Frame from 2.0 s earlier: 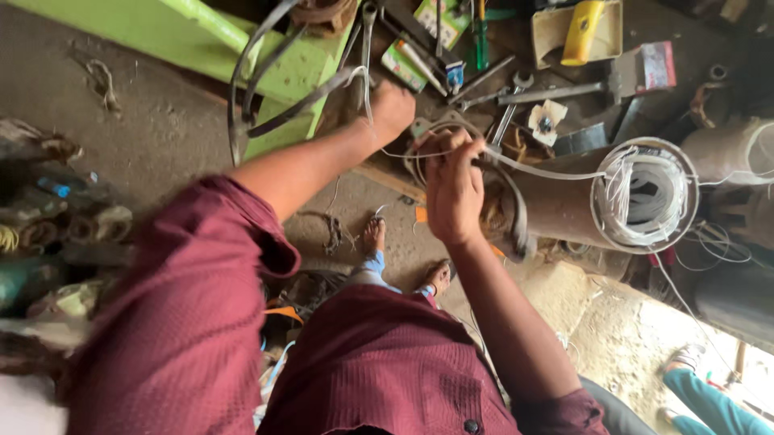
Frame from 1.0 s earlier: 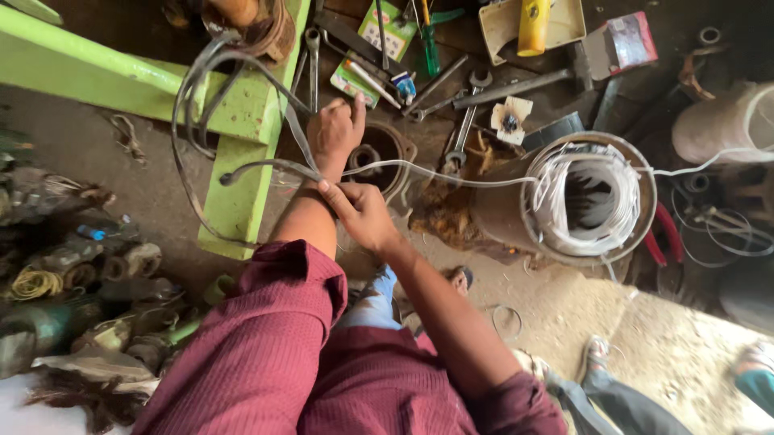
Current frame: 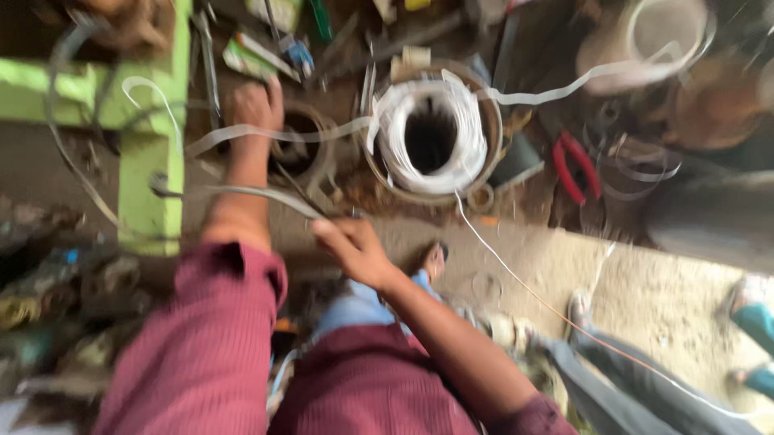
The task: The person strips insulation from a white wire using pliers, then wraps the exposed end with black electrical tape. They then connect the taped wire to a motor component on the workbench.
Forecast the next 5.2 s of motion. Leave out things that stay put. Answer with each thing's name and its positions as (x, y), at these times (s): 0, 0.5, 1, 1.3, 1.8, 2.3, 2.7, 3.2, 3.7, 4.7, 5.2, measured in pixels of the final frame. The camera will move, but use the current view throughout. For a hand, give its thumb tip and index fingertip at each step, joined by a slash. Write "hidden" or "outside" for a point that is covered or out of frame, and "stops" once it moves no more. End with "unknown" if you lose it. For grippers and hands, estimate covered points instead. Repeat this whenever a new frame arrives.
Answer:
flat dark grey cable: (312, 215) (370, 200) (343, 191) (309, 117) (367, 117) (274, 149) (270, 145) (260, 154) (278, 183) (273, 176) (353, 195)
left hand: (278, 65)/(270, 92) (195, 132)/(178, 121) (174, 118)/(170, 119) (256, 80)/(260, 79) (308, 109)/(298, 116) (300, 88)/(292, 102) (282, 71)/(277, 96) (242, 77)/(236, 104) (259, 70)/(255, 96) (45, 112)/(68, 63) (243, 137)/(239, 123)
right hand: (320, 222)/(333, 249) (425, 182)/(401, 190) (353, 206)/(339, 191) (292, 117)/(279, 126) (383, 118)/(358, 129) (269, 161)/(278, 184) (272, 147)/(278, 180) (275, 157)/(276, 193) (287, 188)/(293, 223) (321, 187)/(322, 187) (347, 198)/(344, 190)

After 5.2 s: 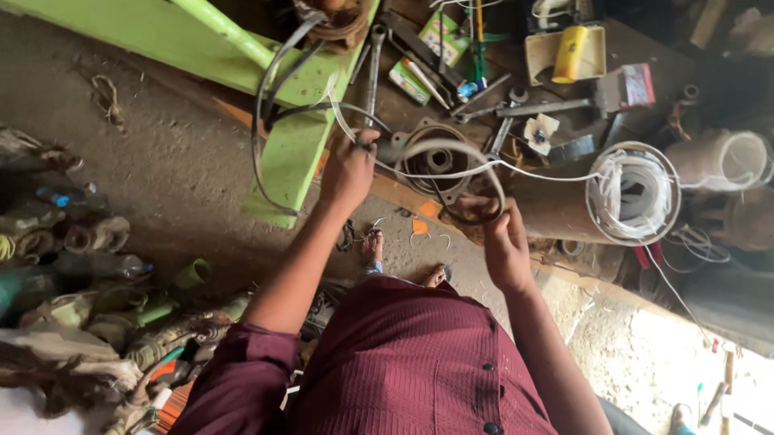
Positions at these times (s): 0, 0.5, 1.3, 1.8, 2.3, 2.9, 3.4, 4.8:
flat dark grey cable: (478, 219) (437, 200) (431, 186) (405, 207) (417, 204) (417, 205) (417, 207) (441, 173)
left hand: (374, 145)/(373, 132) (401, 110)/(400, 114) (471, 115)/(452, 113) (459, 107)/(438, 110) (456, 104)/(436, 107) stops
right hand: (496, 221)/(481, 213) (430, 209)/(427, 188) (450, 188)/(433, 190) (408, 217)/(402, 220) (416, 210)/(412, 227) (416, 212)/(414, 230) (416, 213)/(415, 231) (460, 189)/(443, 214)

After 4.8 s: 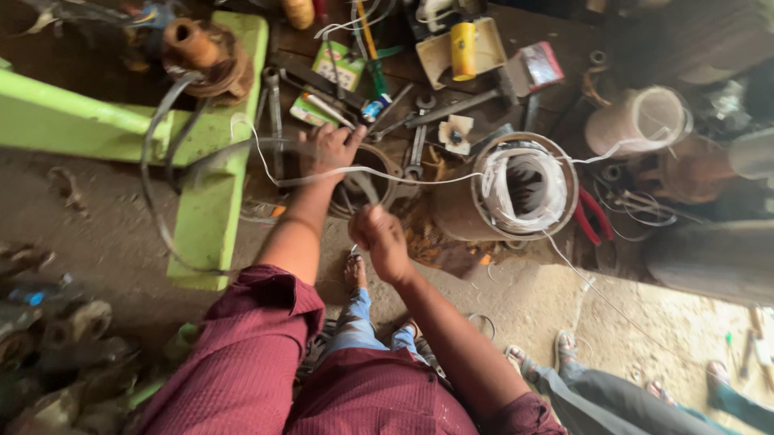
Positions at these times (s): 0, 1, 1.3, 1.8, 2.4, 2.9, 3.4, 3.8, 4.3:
flat dark grey cable: (366, 196) (333, 217) (368, 213) (404, 228) (418, 223) (406, 219) (393, 219) (394, 221) (371, 223)
left hand: (364, 128)/(350, 133) (338, 124)/(325, 127) (332, 125)/(330, 134) (307, 162)/(306, 163) (330, 179)/(319, 177) (295, 192)/(283, 179) (165, 237)/(204, 220) (193, 187)/(199, 196) (141, 254)/(136, 256)
right hand: (377, 210)/(372, 237) (347, 228)/(353, 266) (383, 231)/(378, 259) (452, 206)/(442, 232) (474, 201)/(458, 225) (469, 194)/(447, 215) (464, 194)/(457, 223) (462, 203)/(453, 219) (435, 202)/(431, 228)

